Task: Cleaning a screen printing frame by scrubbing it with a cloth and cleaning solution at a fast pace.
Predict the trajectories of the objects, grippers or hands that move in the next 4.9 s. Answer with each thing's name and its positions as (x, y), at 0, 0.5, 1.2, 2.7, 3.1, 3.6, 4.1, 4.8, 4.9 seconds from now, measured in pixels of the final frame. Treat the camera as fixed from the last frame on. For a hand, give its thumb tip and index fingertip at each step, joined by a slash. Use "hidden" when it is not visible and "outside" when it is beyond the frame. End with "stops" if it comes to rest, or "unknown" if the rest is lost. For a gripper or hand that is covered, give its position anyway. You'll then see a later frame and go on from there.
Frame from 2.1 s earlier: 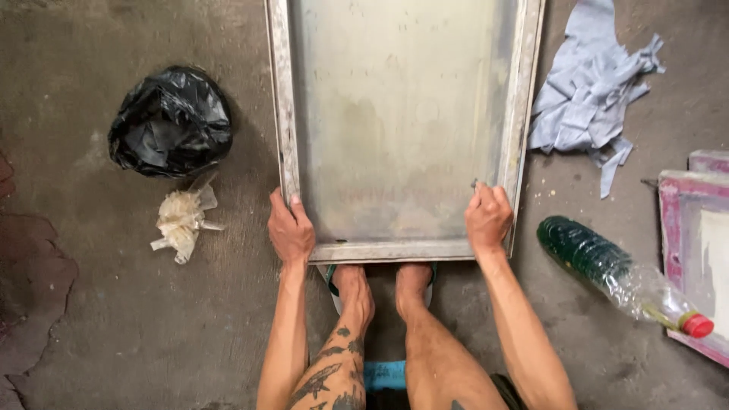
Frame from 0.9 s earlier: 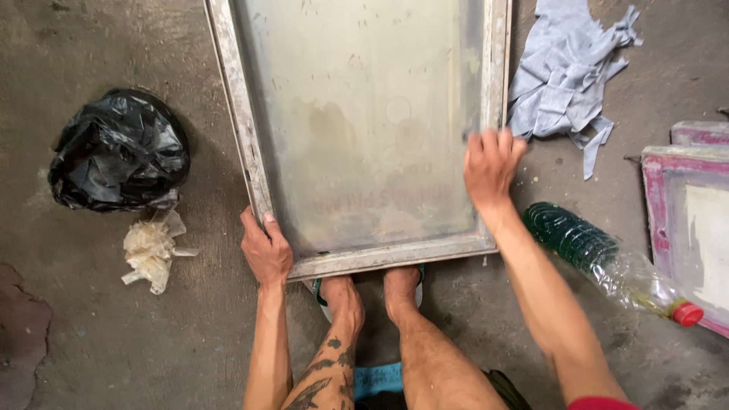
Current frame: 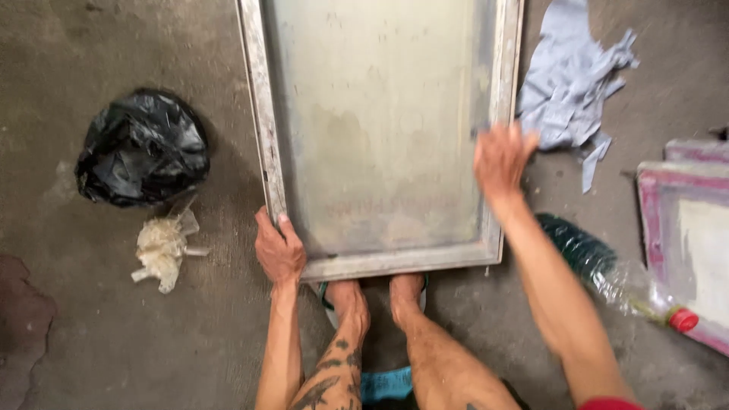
metal screen printing frame: (382, 112) (379, 113) (356, 105) (352, 92) (356, 101) (357, 89) (362, 99) (370, 100) (365, 93)
small gray cloth scrap: (475, 134) (474, 134) (453, 218) (453, 51) (457, 49) (452, 83) (458, 79) (458, 83) (457, 73)
left hand: (280, 217)/(273, 210) (279, 218)/(273, 211) (251, 210)/(243, 205) (256, 179)/(249, 186) stops
right hand: (485, 135)/(484, 142) (482, 144)/(480, 149) (460, 217)/(464, 211) (453, 59)/(457, 63) (462, 45)/(458, 61) (459, 79)/(464, 89) (467, 90)/(460, 93) (463, 95)/(461, 100) (461, 91)/(459, 97)

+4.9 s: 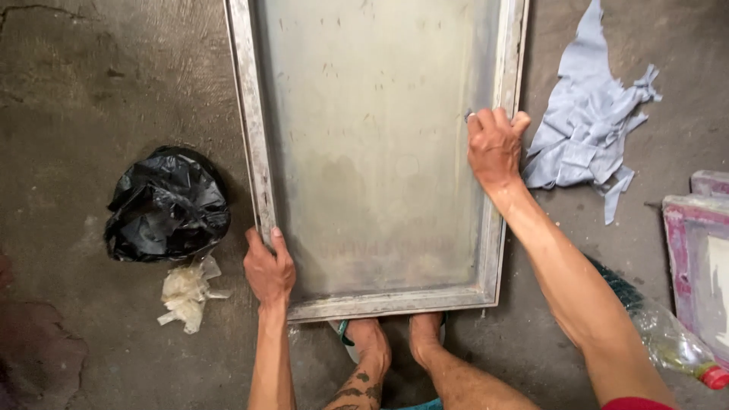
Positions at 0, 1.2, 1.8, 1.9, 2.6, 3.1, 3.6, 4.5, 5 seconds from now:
metal screen printing frame: (378, 137) (383, 145) (387, 145) (383, 142) (385, 150) stops
small gray cloth scrap: (470, 117) hidden hidden (475, 132) (463, 245) (480, 268) (491, 302) (521, 252) (511, 233)
plastic bottle with red cap: (646, 319) (646, 319) (646, 319) (646, 319) (646, 319) (646, 319) (646, 319) (663, 303) (557, 310)
left hand: (272, 234)/(269, 238) (273, 233)/(270, 239) (274, 233)/(269, 238) (274, 230)/(268, 236) (414, 248)/(413, 232) (483, 268)/(476, 258) (488, 300)/(476, 291) (530, 258)/(502, 206) (505, 237)/(502, 209)
right hand: (475, 135)/(474, 141) (472, 154)/(469, 157) (479, 167)/(476, 170) (480, 139)/(477, 144) (469, 240)/(466, 239) (499, 269)/(493, 255) (513, 307)/(508, 306) (636, 293)/(692, 277) (538, 311)/(547, 268)

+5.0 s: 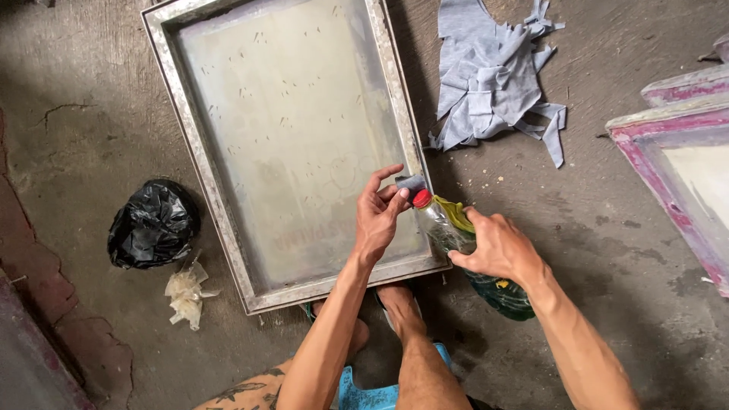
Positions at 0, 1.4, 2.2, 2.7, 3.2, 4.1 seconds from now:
small gray cloth scrap: (411, 187) (382, 182) (388, 172) (385, 167) (394, 196) (399, 189)
plastic bottle with red cap: (473, 253) (560, 244) (563, 260) stops
left hand: (403, 191)/(398, 167) (398, 212)/(399, 186) (409, 216)/(405, 177) (411, 206)/(401, 159) (418, 248)/(413, 205) (417, 246)/(414, 210)
right hand: (451, 256)/(467, 216) (549, 240)/(603, 246) (532, 255)/(586, 255) (431, 254)/(445, 230) (432, 239)/(438, 223) (432, 240)/(435, 226)

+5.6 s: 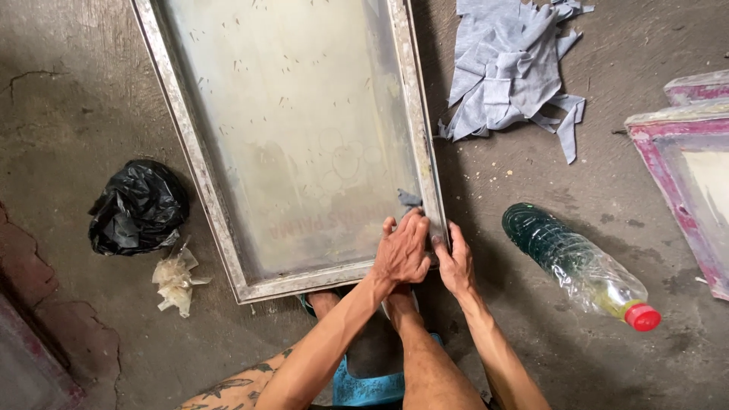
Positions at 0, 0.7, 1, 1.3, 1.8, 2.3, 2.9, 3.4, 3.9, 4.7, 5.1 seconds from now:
small gray cloth scrap: (410, 200) (402, 219) (406, 213) (417, 215) hidden hidden (408, 183) (417, 212) (410, 188) (415, 188) (414, 183)
left hand: (425, 257)/(428, 225) (395, 237)/(400, 210) (402, 219)/(409, 217) (414, 223)/(423, 223) (416, 243)/(418, 248) (400, 216)/(408, 224) (393, 189)/(402, 183) (408, 214)/(413, 216) (405, 191)/(408, 196) (405, 194)/(406, 190) (414, 202)/(417, 197)

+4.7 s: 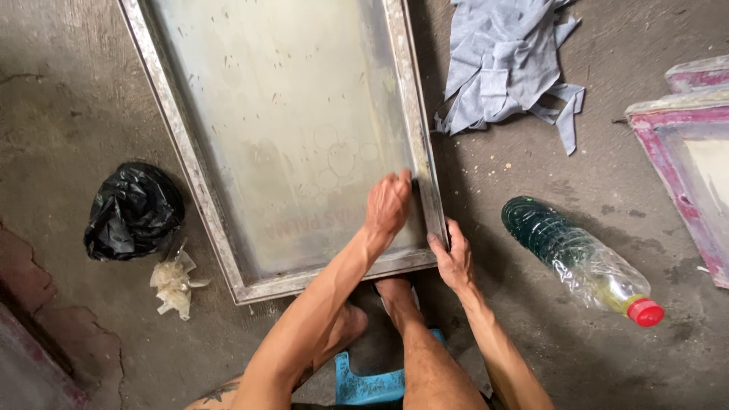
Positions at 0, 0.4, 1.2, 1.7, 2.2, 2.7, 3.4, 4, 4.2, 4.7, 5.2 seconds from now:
metal screen printing frame: (281, 120) (281, 121) (281, 121) (282, 122) (284, 125) (286, 123) (300, 131) (299, 132) (301, 138) stops
small gray cloth scrap: (412, 184) (412, 180) (411, 172) (412, 176) (413, 207) (414, 211) hidden hidden hidden hidden hidden
left hand: (403, 192)/(404, 188) (412, 199)/(415, 194) (402, 176)/(404, 172) (405, 181)/(406, 178) (402, 211)/(402, 209) (409, 221)/(404, 216) (358, 269)/(357, 283) (356, 268)/(363, 277) stops
right hand: (430, 235)/(437, 220) (429, 234)/(436, 220) (430, 234)/(437, 217) (429, 235)/(437, 220) (428, 236)/(436, 222) (430, 234)/(428, 221) (422, 224)/(412, 217) (420, 224)/(408, 218) (422, 223)/(411, 218) (423, 214)/(422, 220) (423, 221)/(426, 230)

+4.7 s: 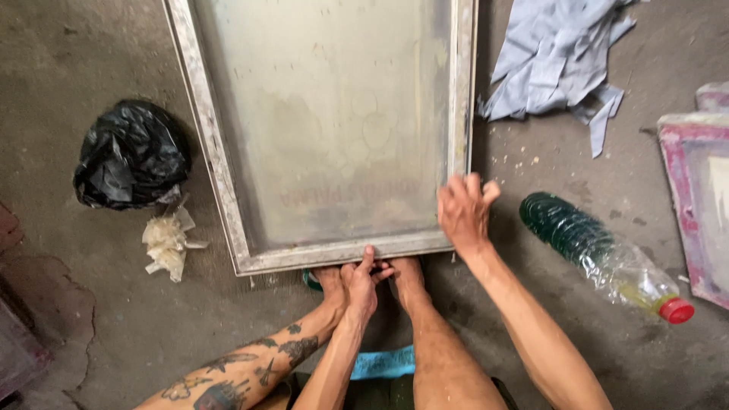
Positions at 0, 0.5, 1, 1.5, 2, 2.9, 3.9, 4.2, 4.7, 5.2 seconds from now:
metal screen printing frame: (330, 99) (331, 99) (337, 98) (335, 93) (341, 96) (345, 85) (339, 79) (339, 81) (340, 81) (338, 74)
small gray cloth scrap: hidden hidden hidden hidden hidden hidden (433, 128) (437, 28) (429, 178) (312, 208)
left hand: (370, 246)/(374, 255) (371, 246)/(375, 254) (371, 245)/(375, 253) (370, 245)/(375, 254) (369, 244)/(375, 254) (369, 246)/(373, 255) (367, 245)/(376, 257) (367, 246)/(374, 257) (363, 252)/(372, 262) (323, 210)/(315, 197)
right hand: (447, 196)/(446, 201) (447, 202)/(449, 212) (444, 175)/(447, 181) (444, 201)/(440, 206) (439, 213)/(431, 211) (413, 222)/(402, 225) (444, 127)/(433, 131) (453, 37)/(440, 33) (433, 176)/(431, 170) (332, 205)/(325, 192)

